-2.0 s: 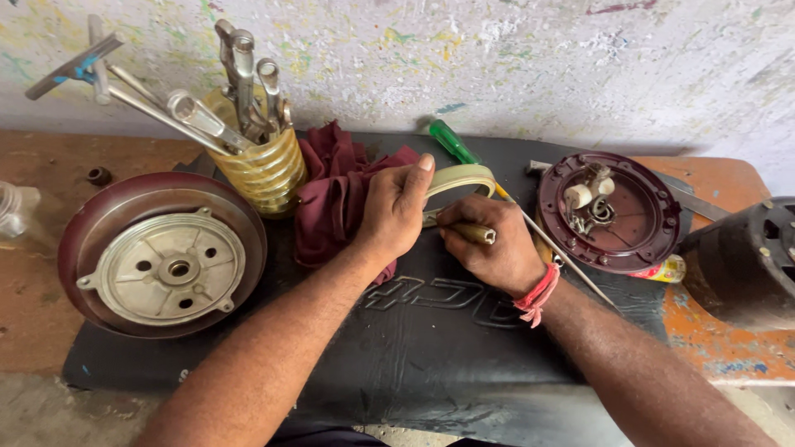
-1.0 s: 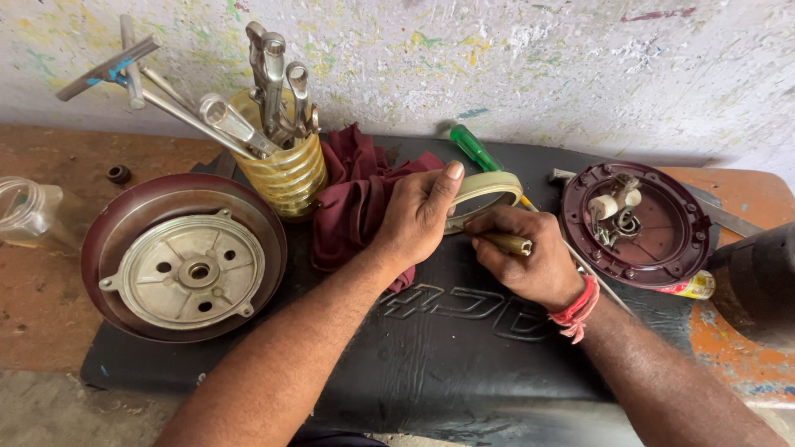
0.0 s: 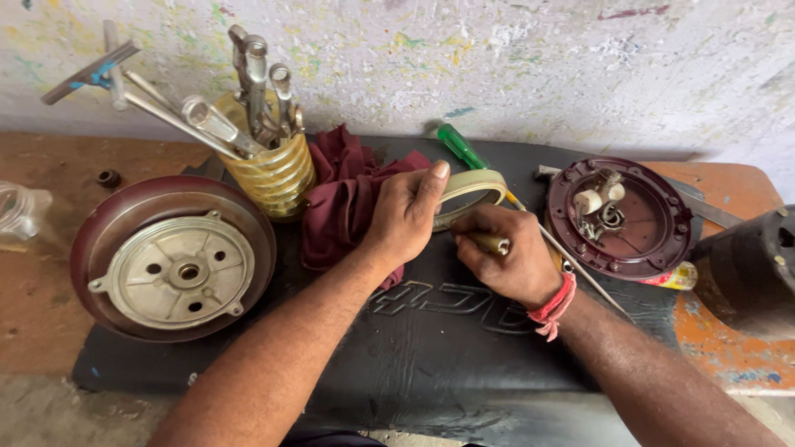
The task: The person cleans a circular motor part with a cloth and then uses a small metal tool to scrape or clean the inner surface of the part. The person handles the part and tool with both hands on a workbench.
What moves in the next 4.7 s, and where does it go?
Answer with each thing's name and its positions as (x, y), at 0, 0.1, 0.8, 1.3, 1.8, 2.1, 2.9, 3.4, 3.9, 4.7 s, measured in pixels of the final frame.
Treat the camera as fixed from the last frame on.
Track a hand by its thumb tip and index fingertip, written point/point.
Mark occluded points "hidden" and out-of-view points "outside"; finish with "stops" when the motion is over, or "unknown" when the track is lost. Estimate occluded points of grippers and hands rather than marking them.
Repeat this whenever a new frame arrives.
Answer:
small scraper tool with brass-colored handle: (483, 241) (482, 234) (483, 238) (483, 236) (481, 233) (511, 227) (491, 238) (487, 236) stops
right hand: (462, 240)/(455, 227) (461, 237)/(458, 223) (463, 242)/(455, 227) (462, 241)/(457, 228) (460, 244)/(454, 230) (488, 233)/(481, 221) (468, 243)/(462, 229) (465, 243)/(460, 230) (469, 241)/(463, 228) (462, 237)/(460, 225)

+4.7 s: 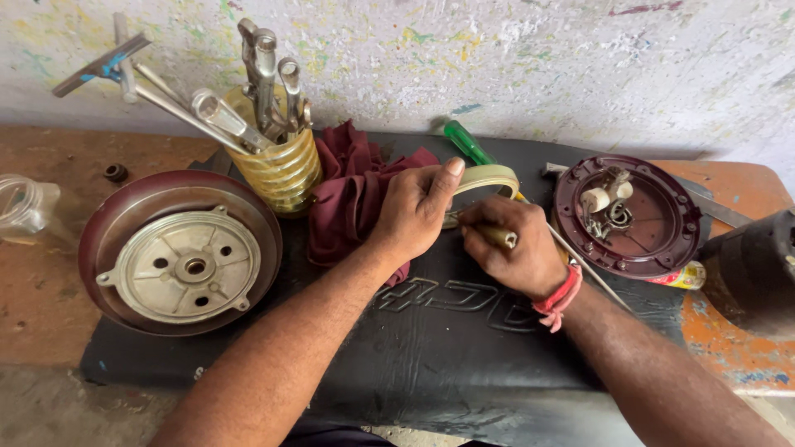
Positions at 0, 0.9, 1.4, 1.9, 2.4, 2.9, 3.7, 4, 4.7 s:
left hand: (454, 165)/(442, 206) (455, 165)/(443, 205) (454, 163)/(443, 204) (454, 165)/(443, 203) (454, 163)/(443, 202) (454, 163)/(441, 203) (458, 169)/(450, 190) (455, 166)/(445, 186) (461, 171)/(442, 202)
right hand: (468, 235)/(465, 223) (466, 237)/(463, 224) (469, 237)/(464, 226) (468, 239)/(462, 227) (468, 239)/(462, 226) (463, 254)/(459, 245) (474, 243)/(470, 230) stops

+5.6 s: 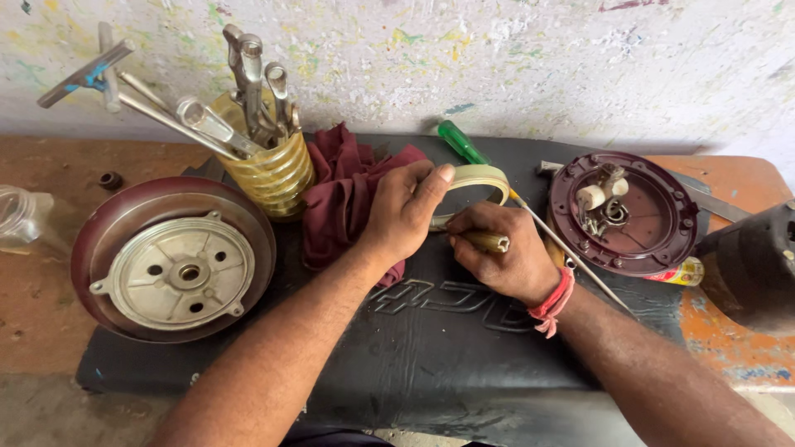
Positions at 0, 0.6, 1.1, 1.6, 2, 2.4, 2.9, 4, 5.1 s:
small scraper tool with brass-colored handle: (481, 240) (480, 232) (477, 232) (480, 232) (482, 241) (496, 228) (481, 233) (495, 232) (480, 246)

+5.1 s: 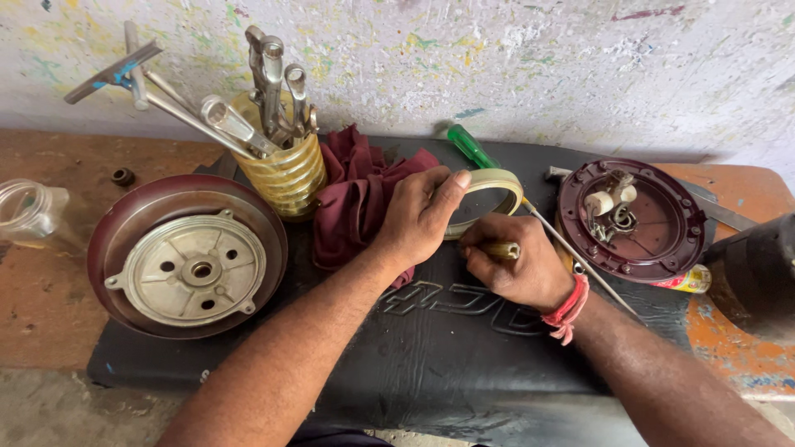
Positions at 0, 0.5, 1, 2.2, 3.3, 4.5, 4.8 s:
small scraper tool with brass-colored handle: (493, 250) (506, 243) (496, 243) (496, 240) (494, 238) (498, 245) (518, 229)
right hand: (475, 256)/(468, 247) (482, 248)/(476, 236) (479, 250)/(470, 237) (475, 246)/(470, 234) (475, 243)/(469, 234) (475, 249)/(469, 239) (491, 230)/(483, 228)

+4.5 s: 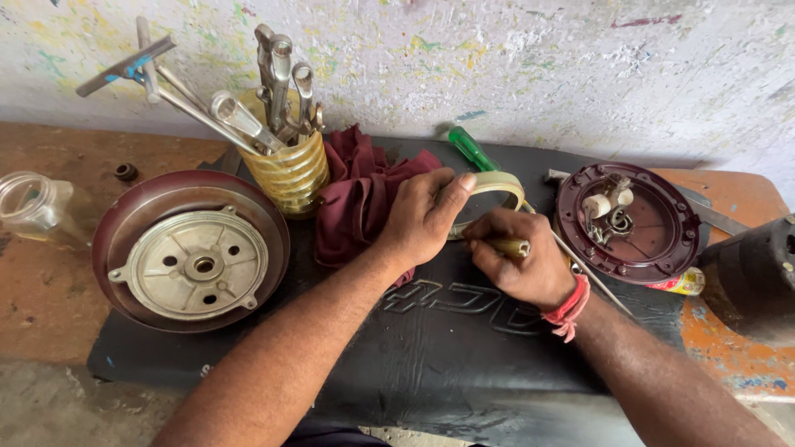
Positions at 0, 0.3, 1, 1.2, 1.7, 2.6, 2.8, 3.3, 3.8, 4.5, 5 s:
small scraper tool with brass-colored handle: (502, 245) (522, 228) (505, 238) (500, 240) (502, 234) (496, 235) (500, 235) (493, 234) (493, 235) (497, 235) (498, 241)
left hand: (470, 176)/(449, 205) (469, 178)/(453, 201) (462, 162)/(460, 195) (458, 165)/(456, 201) (470, 176)/(455, 211) stops
right hand: (479, 248)/(473, 238) (495, 230)/(487, 227) (478, 245)/(479, 233) (477, 249)/(479, 234) (479, 241)/(476, 230) (469, 240)/(469, 229) stops

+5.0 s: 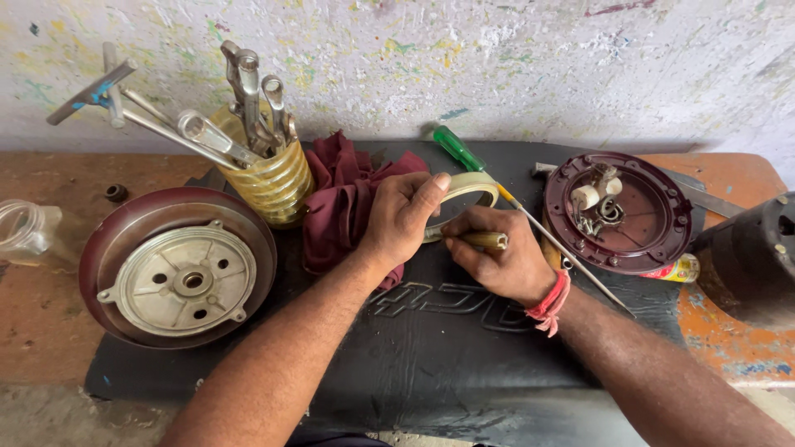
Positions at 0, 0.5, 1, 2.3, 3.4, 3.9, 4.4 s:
small scraper tool with brass-colored handle: (478, 240) (477, 237) (501, 229) (477, 236) (477, 234) (475, 234) (496, 228)
right hand: (451, 244)/(446, 234) (450, 243)/(446, 235) (473, 237)/(470, 227) (456, 245)/(450, 234) (456, 244)/(452, 233) (453, 240)/(452, 232) (466, 239)/(463, 232)

